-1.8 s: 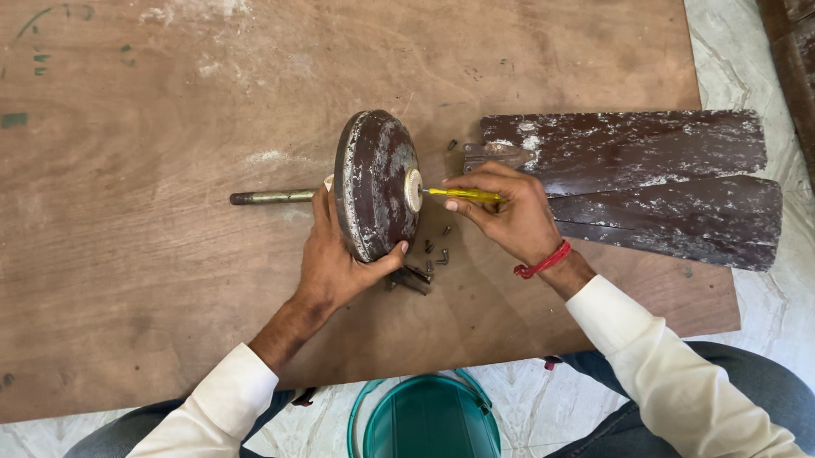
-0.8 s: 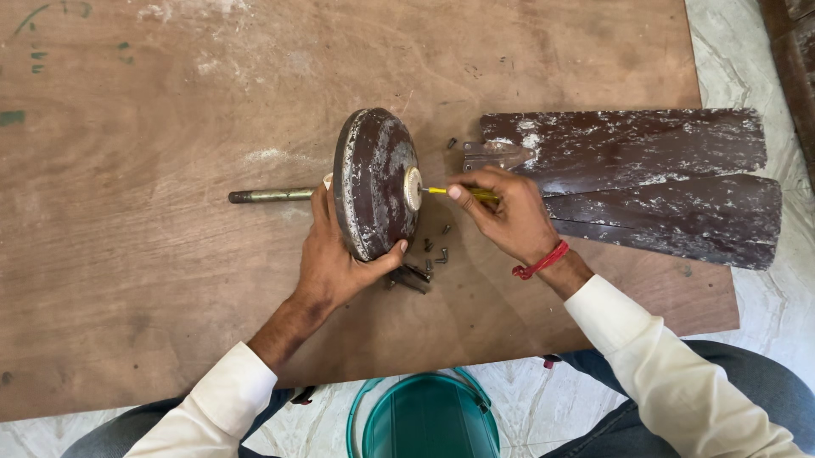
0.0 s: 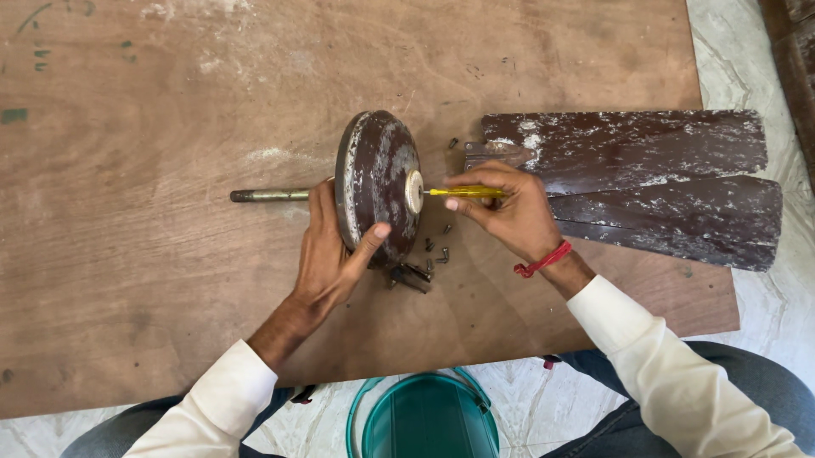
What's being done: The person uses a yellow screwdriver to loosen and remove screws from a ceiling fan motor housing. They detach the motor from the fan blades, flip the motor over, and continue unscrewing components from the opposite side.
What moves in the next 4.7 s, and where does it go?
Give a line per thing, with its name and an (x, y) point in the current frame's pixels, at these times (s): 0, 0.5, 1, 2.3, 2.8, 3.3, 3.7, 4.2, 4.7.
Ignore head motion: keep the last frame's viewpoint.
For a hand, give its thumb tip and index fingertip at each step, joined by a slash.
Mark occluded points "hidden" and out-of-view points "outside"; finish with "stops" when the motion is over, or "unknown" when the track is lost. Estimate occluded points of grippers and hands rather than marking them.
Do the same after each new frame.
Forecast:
left hand: (388, 225)/(347, 176) (391, 231)/(346, 147) stops

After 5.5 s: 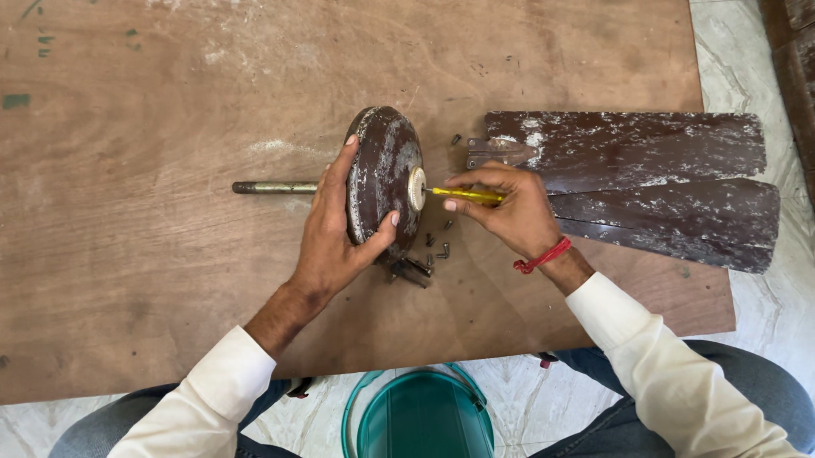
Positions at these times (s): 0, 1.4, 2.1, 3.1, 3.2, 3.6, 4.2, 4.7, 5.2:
yellow screwdriver: (467, 195) (468, 192) (468, 193) (469, 195) (472, 195) (478, 205) (480, 241) stops
right hand: (447, 206)/(449, 183) (449, 207)/(453, 176) (447, 204)/(451, 181) (447, 204)/(450, 173) (452, 194)/(451, 191) (465, 208)/(470, 185) (468, 243)/(484, 216) (417, 184)/(426, 156) (416, 209)/(419, 164)

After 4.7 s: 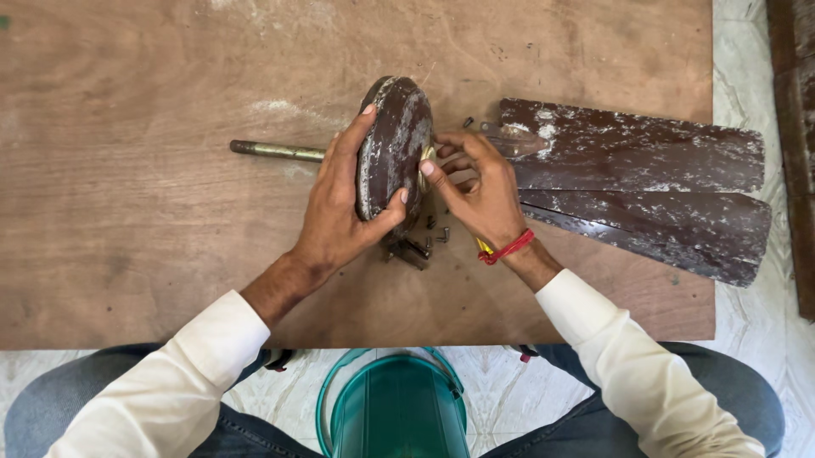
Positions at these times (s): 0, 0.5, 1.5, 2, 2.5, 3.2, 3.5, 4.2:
right hand: (427, 167)/(438, 139) (426, 192)/(433, 146) (429, 182)/(441, 146) (426, 185)/(435, 150) (424, 184)/(434, 148) (430, 199)/(435, 145) (429, 196)/(438, 149) (426, 190)/(438, 147)

